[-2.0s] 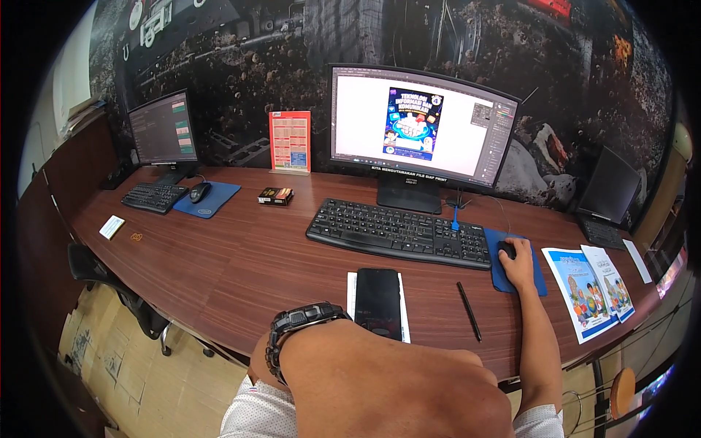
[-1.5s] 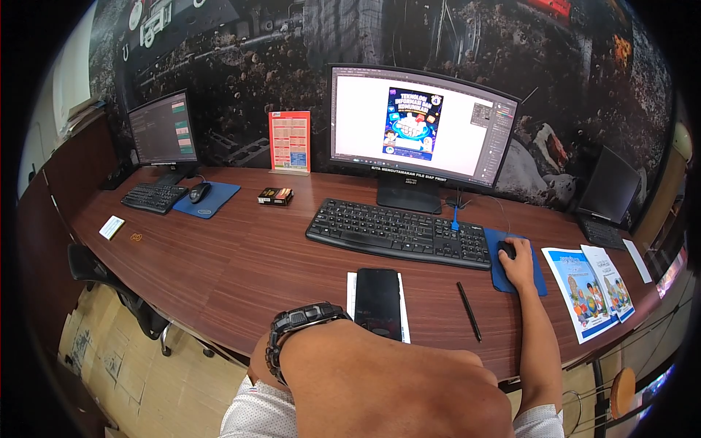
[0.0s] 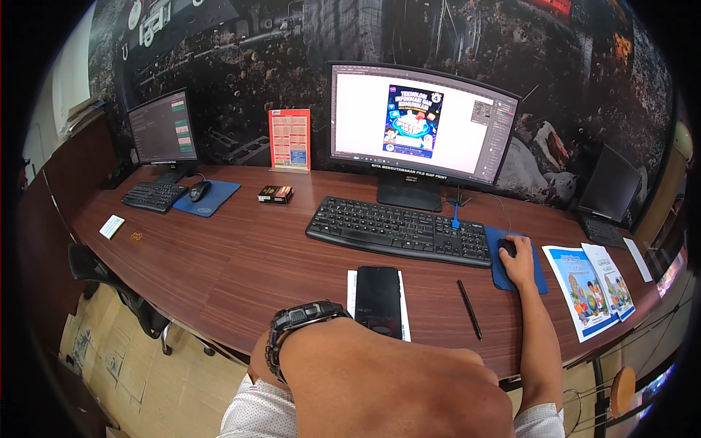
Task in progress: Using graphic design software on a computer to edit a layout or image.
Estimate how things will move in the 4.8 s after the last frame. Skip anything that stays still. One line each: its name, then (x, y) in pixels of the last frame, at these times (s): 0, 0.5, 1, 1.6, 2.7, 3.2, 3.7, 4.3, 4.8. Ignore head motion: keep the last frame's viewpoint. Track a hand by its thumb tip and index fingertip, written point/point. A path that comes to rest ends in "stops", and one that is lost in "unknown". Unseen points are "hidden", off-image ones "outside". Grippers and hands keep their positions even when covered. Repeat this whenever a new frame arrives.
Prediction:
left hand: outside (405, 220)/(387, 218) (354, 228)/(328, 209) (334, 226)/(332, 216) (347, 225)/(339, 221) (333, 228)/(337, 212) (337, 224)/(338, 217) (336, 227)/(337, 215) (358, 237)/(327, 207)
right hand: (503, 251)/(509, 239) (499, 254)/(505, 241) (502, 249)/(507, 237) (503, 250)/(509, 237) (503, 249)/(509, 237) (444, 236)/(442, 227) (392, 222)/(392, 214) (499, 238)/(502, 232) (502, 249)/(500, 242)

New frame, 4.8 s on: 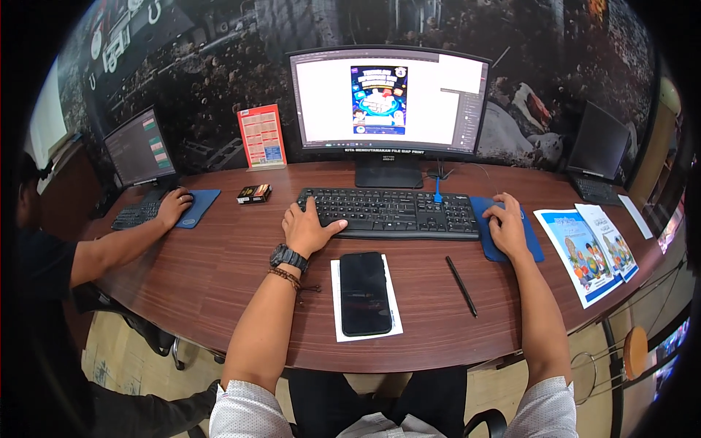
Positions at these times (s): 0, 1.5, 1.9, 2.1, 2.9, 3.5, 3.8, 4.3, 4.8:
left hand: (343, 224)/(308, 198) (345, 224)/(311, 202) (346, 224)/(310, 202) (346, 224)/(310, 202) (346, 224)/(311, 203) (336, 218)/(319, 211) (333, 216)/(312, 214) (334, 219)/(314, 218) (334, 218)/(312, 206)

